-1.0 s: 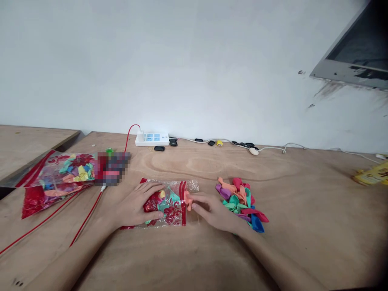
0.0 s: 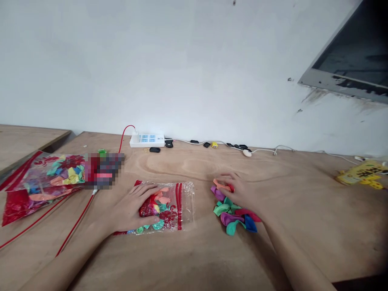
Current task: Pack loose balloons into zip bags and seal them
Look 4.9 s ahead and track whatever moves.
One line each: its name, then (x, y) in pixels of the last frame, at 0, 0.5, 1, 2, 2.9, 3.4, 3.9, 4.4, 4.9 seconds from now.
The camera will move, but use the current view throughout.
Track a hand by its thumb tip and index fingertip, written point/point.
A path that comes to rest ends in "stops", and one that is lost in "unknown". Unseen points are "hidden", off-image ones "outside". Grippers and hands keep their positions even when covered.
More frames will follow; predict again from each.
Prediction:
orange balloon: (221, 185) (221, 179) (206, 188) (197, 204) (184, 202) (166, 197) stops
orange balloon: hidden (226, 175) (205, 181) (208, 186) (208, 186) (208, 186) (208, 186) (208, 186) (204, 185)
orange balloon: (236, 194) (236, 194) (236, 194) (236, 194) (236, 194) (236, 194) (235, 185) (234, 175) (208, 180)
right hand: (219, 189)/(214, 183) (228, 173)/(227, 181) (207, 186)/(204, 191) (203, 231)/(197, 223) (185, 208)/(176, 206) (174, 219)/(162, 213) unknown

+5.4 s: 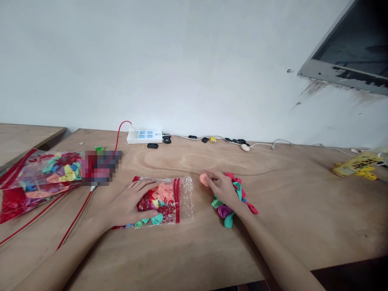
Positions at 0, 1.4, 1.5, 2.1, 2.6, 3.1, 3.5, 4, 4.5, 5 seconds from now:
teal balloon: hidden (226, 193) (226, 193) (226, 191) (225, 190) (210, 195) (200, 194) stops
teal balloon: (238, 189) (238, 189) (238, 189) (238, 189) (238, 189) (238, 189) (238, 189) (238, 188) (215, 190) (203, 192)
red balloon: hidden hidden hidden hidden hidden hidden hidden (230, 176) (216, 174) (218, 175)

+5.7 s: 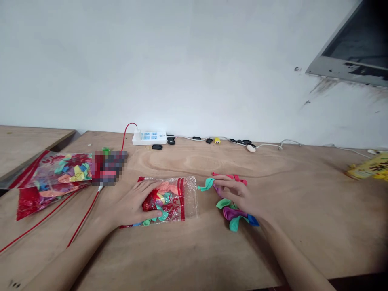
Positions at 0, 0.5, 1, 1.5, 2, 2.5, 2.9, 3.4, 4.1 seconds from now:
teal balloon: (207, 184) (164, 194) hidden hidden hidden hidden hidden hidden hidden
teal balloon: (209, 183) (165, 192) hidden hidden hidden hidden hidden hidden hidden
red balloon: (239, 179) (239, 179) (239, 179) (241, 182) (244, 175) (201, 191) (200, 205) (203, 207) (201, 209)
red balloon: (219, 175) (219, 175) (219, 175) (219, 175) (219, 175) (219, 175) (219, 175) (223, 177) (199, 201)
right hand: (218, 191)/(210, 184) (171, 195)/(167, 190) (158, 188)/(153, 186) (245, 186)/(233, 179) (241, 170)/(241, 173) (204, 194)/(204, 197) (200, 226)/(203, 219) (228, 180)/(228, 179) (204, 221)/(201, 215)

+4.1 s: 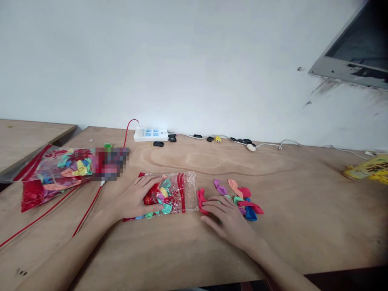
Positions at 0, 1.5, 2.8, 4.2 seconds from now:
red balloon: (202, 205) (209, 196) hidden hidden
red balloon: (201, 196) (211, 193) hidden hidden
pink balloon: (229, 209) (229, 209) hidden (217, 189)
light green balloon: (225, 199) (225, 199) (225, 199) (210, 186)
right hand: (204, 216)/(201, 210) (226, 195)/(214, 192) (170, 206)/(156, 194) (219, 185)/(214, 184)

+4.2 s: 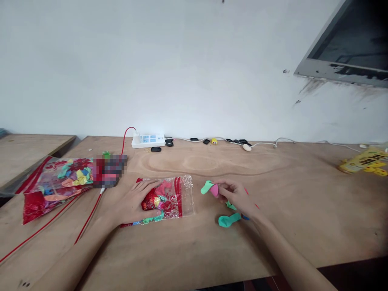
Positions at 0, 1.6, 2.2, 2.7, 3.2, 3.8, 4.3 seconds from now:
pink balloon: (215, 191) hidden (161, 188) stops
purple balloon: (215, 188) (215, 188) (216, 188) (217, 188) (210, 188) (213, 187) (221, 169)
right hand: (215, 187)/(211, 185) (169, 209)/(157, 196) (210, 185)/(206, 184) (218, 187)/(222, 190) (221, 175)/(219, 180) (214, 188)/(210, 185) (225, 167)/(223, 166)

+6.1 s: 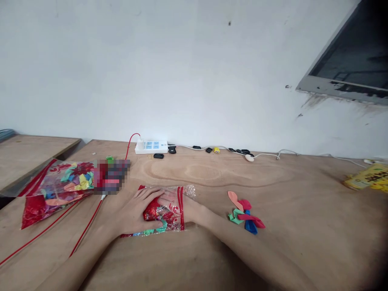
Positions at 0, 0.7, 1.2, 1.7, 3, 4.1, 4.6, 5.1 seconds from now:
dark red balloon: (253, 220) (253, 220) (249, 217) (248, 209) hidden hidden hidden hidden
red balloon: (245, 205) (245, 205) (245, 205) (245, 202) hidden (185, 209) stops
blue balloon: (250, 227) (250, 227) (250, 227) (250, 227) (250, 227) (250, 220) (253, 218) (238, 216)

